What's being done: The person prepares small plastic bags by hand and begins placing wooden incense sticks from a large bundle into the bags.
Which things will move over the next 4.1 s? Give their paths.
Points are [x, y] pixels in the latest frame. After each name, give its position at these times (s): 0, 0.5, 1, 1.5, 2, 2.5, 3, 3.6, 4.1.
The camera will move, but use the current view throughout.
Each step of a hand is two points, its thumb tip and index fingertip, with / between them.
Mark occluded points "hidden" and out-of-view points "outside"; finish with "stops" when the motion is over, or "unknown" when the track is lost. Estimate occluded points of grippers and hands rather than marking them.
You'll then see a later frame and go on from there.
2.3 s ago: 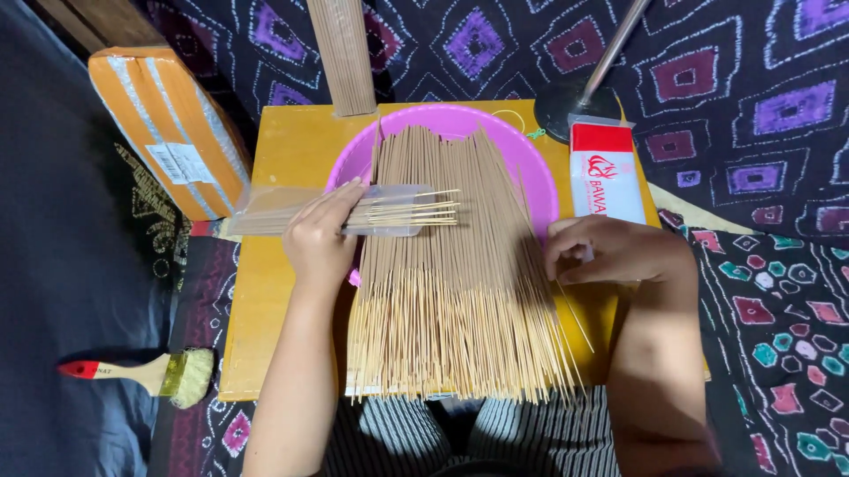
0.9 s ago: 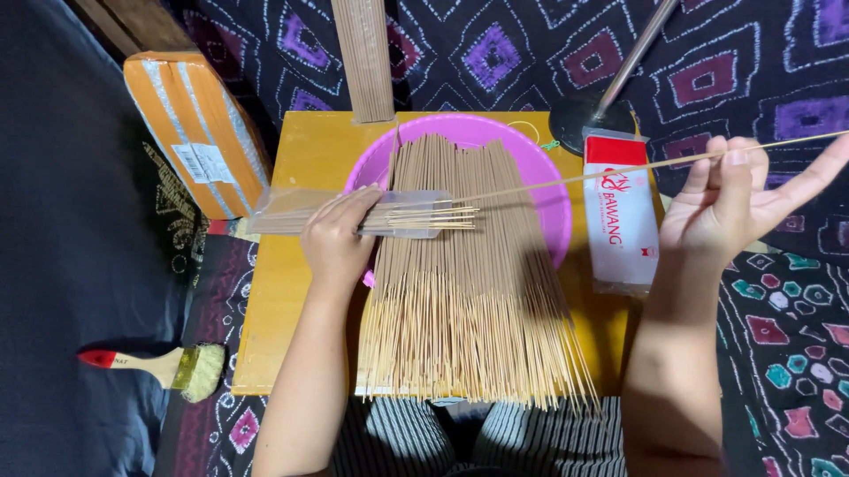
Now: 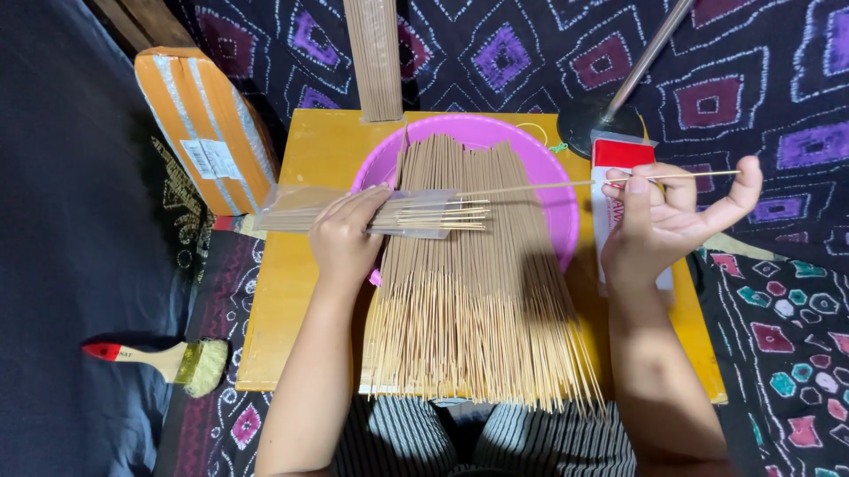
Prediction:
wooden incense stick: [564, 184] [415, 202] hidden hidden hidden hidden hidden hidden hidden
wooden incense stick: hidden hidden hidden hidden hidden hidden [576, 194] [655, 179] [650, 187]
right hand: [640, 178]/[751, 165] [534, 211]/[566, 167] [494, 242]/[485, 201] [548, 266]/[525, 276] [525, 312]/[517, 314] [520, 315]/[514, 317] [595, 205]/[604, 202] [776, 185]/outside [764, 185]/outside

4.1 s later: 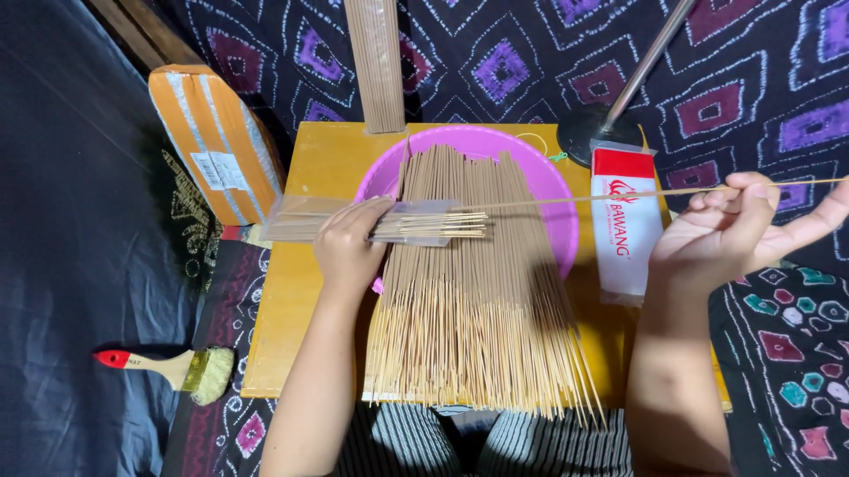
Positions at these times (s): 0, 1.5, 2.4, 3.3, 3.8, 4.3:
wooden incense stick: hidden hidden hidden [556, 215] [654, 183] [657, 193]
left hand: [380, 223]/[388, 201] [395, 230]/[407, 216] [379, 221]/[393, 208] [381, 222]/[393, 208] [381, 226]/[387, 203] [382, 225]/[387, 204]
right hand: [763, 191]/outside [505, 238]/[501, 235] [515, 323]/[490, 332] [563, 227]/[573, 225] [762, 174]/outside [750, 182]/outside

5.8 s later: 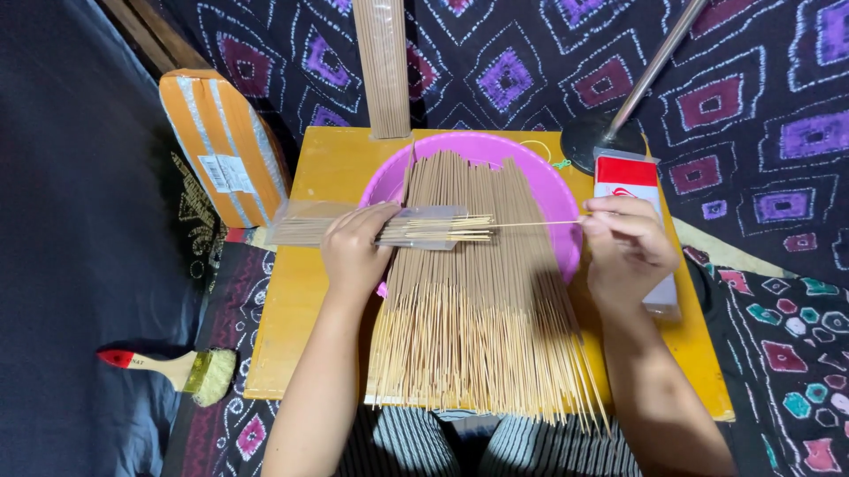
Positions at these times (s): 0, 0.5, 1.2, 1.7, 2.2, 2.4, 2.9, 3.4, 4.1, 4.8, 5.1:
wooden incense stick: hidden hidden hidden [539, 231] [669, 187] [662, 177] [657, 195] [645, 193] [510, 216] hidden hidden
right hand: [586, 213]/[603, 221] [494, 256]/[488, 247] [503, 315]/[491, 323] [541, 246]/[548, 242] [730, 196]/outside [764, 189]/outside [744, 185]/outside [699, 182]/[847, 185] [586, 213]/[681, 176] [498, 278]/[496, 221] [515, 313]/[491, 321]

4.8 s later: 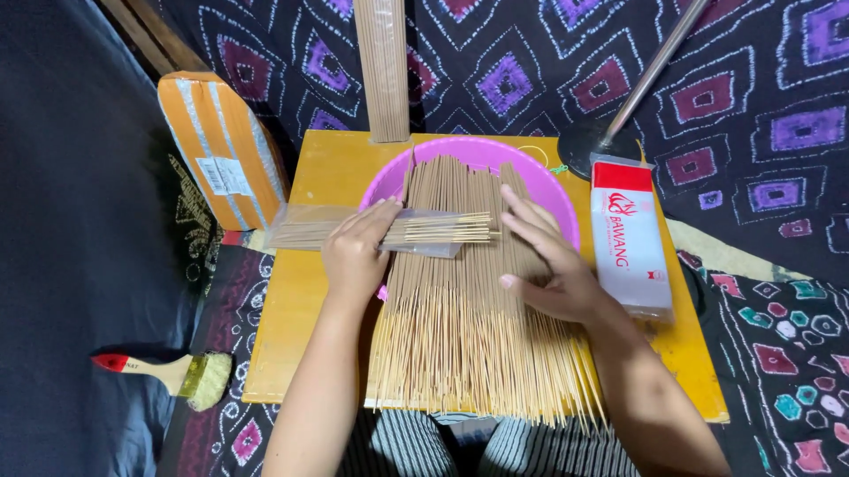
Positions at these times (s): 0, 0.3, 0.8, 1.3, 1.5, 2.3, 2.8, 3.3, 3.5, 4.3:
wooden incense stick: hidden hidden hidden hidden hidden [654, 199] [662, 208] [663, 211] [642, 205] [430, 236]
left hand: [384, 226]/[403, 206] [383, 227]/[396, 196] [379, 222]/[399, 208] [383, 220]/[395, 221] [375, 227]/[399, 191] [394, 229]/[402, 208] [392, 227]/[398, 208] [391, 225]/[399, 208] [392, 225]/[399, 208] [398, 233]/[415, 219]
right hand: [498, 279]/[496, 221] [514, 314]/[491, 322] [504, 328]/[490, 333] [500, 338]/[495, 348] [502, 319]/[493, 326] [786, 201]/outside [791, 198]/outside [786, 198]/outside [770, 196]/outside [540, 242]/[556, 247]

